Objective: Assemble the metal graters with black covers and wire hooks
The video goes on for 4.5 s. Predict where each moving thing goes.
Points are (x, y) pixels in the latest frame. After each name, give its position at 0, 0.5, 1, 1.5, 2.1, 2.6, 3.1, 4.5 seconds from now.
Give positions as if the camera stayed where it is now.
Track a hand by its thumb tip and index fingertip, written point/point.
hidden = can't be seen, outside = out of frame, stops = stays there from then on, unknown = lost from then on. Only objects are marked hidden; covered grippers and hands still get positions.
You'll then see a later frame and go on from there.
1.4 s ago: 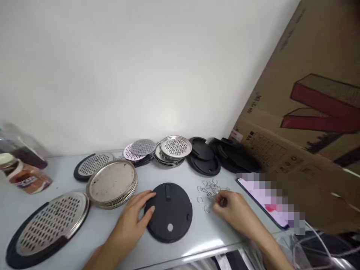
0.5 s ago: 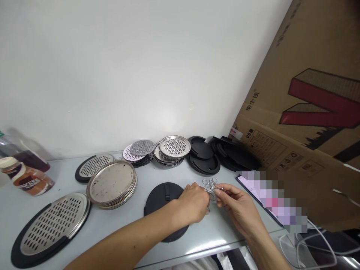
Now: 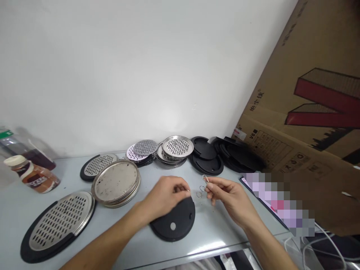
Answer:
small wire hook: (206, 182) (170, 186) (170, 187) (170, 188) (171, 186) (173, 188) (178, 187) (169, 185)
left hand: (191, 194)/(192, 195) (169, 184)/(171, 185) (170, 185)/(171, 186) (166, 184)/(168, 181) (169, 188)/(171, 186) (169, 190)/(173, 188) (176, 197)/(180, 195) (168, 189)/(170, 181)
right hand: (207, 186)/(204, 180) (173, 187)/(171, 187) (173, 193)/(164, 189) (174, 190)/(171, 196) (171, 193)/(171, 195) (176, 191)/(175, 193) (180, 188)/(178, 192) (177, 188)/(170, 186)

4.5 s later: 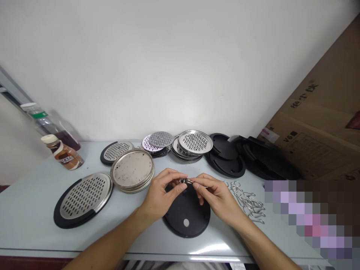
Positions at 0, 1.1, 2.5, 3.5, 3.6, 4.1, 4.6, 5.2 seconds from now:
small wire hook: (186, 181) (187, 186) (189, 186) (188, 192) (188, 192) (188, 192) (187, 192) (187, 189)
left hand: (185, 184)/(188, 177) (187, 180)/(189, 184) (186, 187)/(189, 186) (193, 200)/(198, 189) (193, 198)/(197, 189) (189, 198)/(193, 191) (190, 198)/(192, 191) (182, 189)/(188, 187)
right hand: (195, 185)/(187, 181) (191, 187)/(184, 183) (191, 189)/(187, 190) (192, 192)/(192, 204) (191, 193)/(193, 205) (191, 192)/(195, 205) (193, 191)/(197, 207) (191, 190)/(186, 193)

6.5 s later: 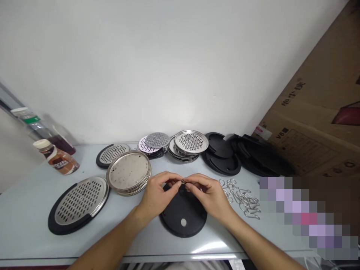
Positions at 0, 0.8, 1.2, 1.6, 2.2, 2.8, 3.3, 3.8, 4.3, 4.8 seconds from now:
round grater with black cover: (183, 208) (183, 208) (182, 208) (182, 208) (182, 208) (184, 213) (191, 223) (139, 166) (114, 146) (111, 149)
small wire hook: (183, 182) (181, 177) (181, 177) (180, 178) (184, 178) (188, 181) (200, 182) (175, 168) (153, 156) (132, 144)
left hand: (179, 182)/(183, 180) (176, 179)/(180, 178) (175, 182)/(184, 177) (176, 186)/(184, 180) (176, 185)/(186, 179) (187, 268)/(190, 207) (177, 252)/(187, 220) (115, 166)/(122, 160) (102, 148)/(104, 148) (101, 153)/(100, 153)
right hand: (188, 185)/(183, 182) (188, 179)/(179, 178) (188, 181)/(178, 178) (188, 181)/(178, 180) (191, 181)/(185, 179) (191, 177)/(194, 186) (197, 169)/(201, 181) (191, 176)/(195, 185) (187, 183)/(188, 190) (185, 191)/(183, 190)

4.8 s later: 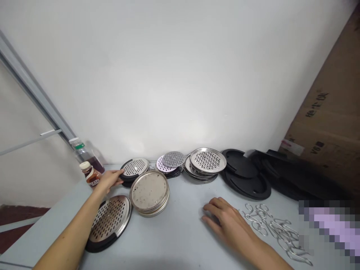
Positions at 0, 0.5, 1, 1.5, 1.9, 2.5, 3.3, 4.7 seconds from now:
solid round metal tray: (149, 190) (149, 190) (149, 190) (192, 227) (206, 234) (207, 238) hidden (210, 238)
thin perforated metal disc: (173, 159) (173, 159) (173, 159) (173, 159) (173, 159) (173, 159) (175, 158) (208, 233)
left hand: (126, 172)/(125, 172) (127, 171)/(125, 170) (139, 179)/(140, 179) (172, 198)/(174, 193) (186, 207)/(191, 206) (186, 185)/(183, 171) (182, 167)/(172, 149) (209, 264)/(210, 220)
right hand: (207, 215)/(204, 214) (205, 225)/(200, 208) (211, 244)/(204, 214) (247, 208)/(236, 194) (221, 229)/(215, 209) (225, 269)/(216, 209) unknown

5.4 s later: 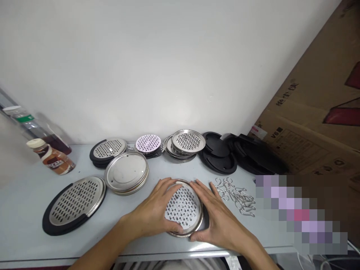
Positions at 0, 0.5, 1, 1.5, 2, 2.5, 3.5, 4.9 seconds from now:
solid round metal tray: (182, 208) (178, 209) (178, 209) (177, 209) (177, 210) (177, 209) (179, 231) (179, 213)
slotted metal grater lid: (188, 141) (188, 141) (188, 141) (188, 141) (188, 141) (188, 141) (179, 198) (178, 209)
left hand: (180, 233)/(183, 185) (170, 245)/(166, 204) (169, 241)/(166, 205) (167, 237)/(165, 206) (166, 238)/(164, 204) (166, 235)/(163, 203) (147, 195)/(150, 182) (161, 218)/(161, 189)
right hand: (193, 242)/(191, 184) (193, 241)/(187, 193) (193, 243)/(187, 192) (193, 243)/(186, 192) (197, 202)/(194, 178) (199, 152)/(196, 154) (210, 200)/(207, 201) (195, 239)/(194, 191)

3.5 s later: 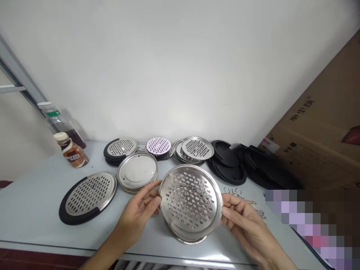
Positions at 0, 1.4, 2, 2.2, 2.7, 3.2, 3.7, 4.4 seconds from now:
solid round metal tray: (190, 233) (187, 217) (185, 215) (186, 215) (185, 214) (184, 212) (185, 213) (181, 213)
slotted metal grater lid: (191, 201) (187, 212) (185, 211) (186, 211) (185, 210) (185, 209) (185, 210) (182, 210)
black plastic cover: (274, 167) (274, 167) (274, 167) (274, 167) (274, 167) (274, 167) (274, 167) (279, 160)
left hand: (160, 195)/(161, 182) (170, 219)/(171, 191) (169, 233)/(175, 203) (169, 232)/(176, 205) (172, 232)/(180, 208) (176, 232)/(186, 208) (175, 235)/(183, 208) (172, 238)/(179, 206)
right hand: (222, 206)/(219, 207) (202, 246)/(202, 197) (198, 242)/(196, 201) (199, 243)/(196, 203) (196, 243)/(194, 202) (196, 243)/(194, 203) (248, 173)/(244, 164) (282, 155)/(283, 152)

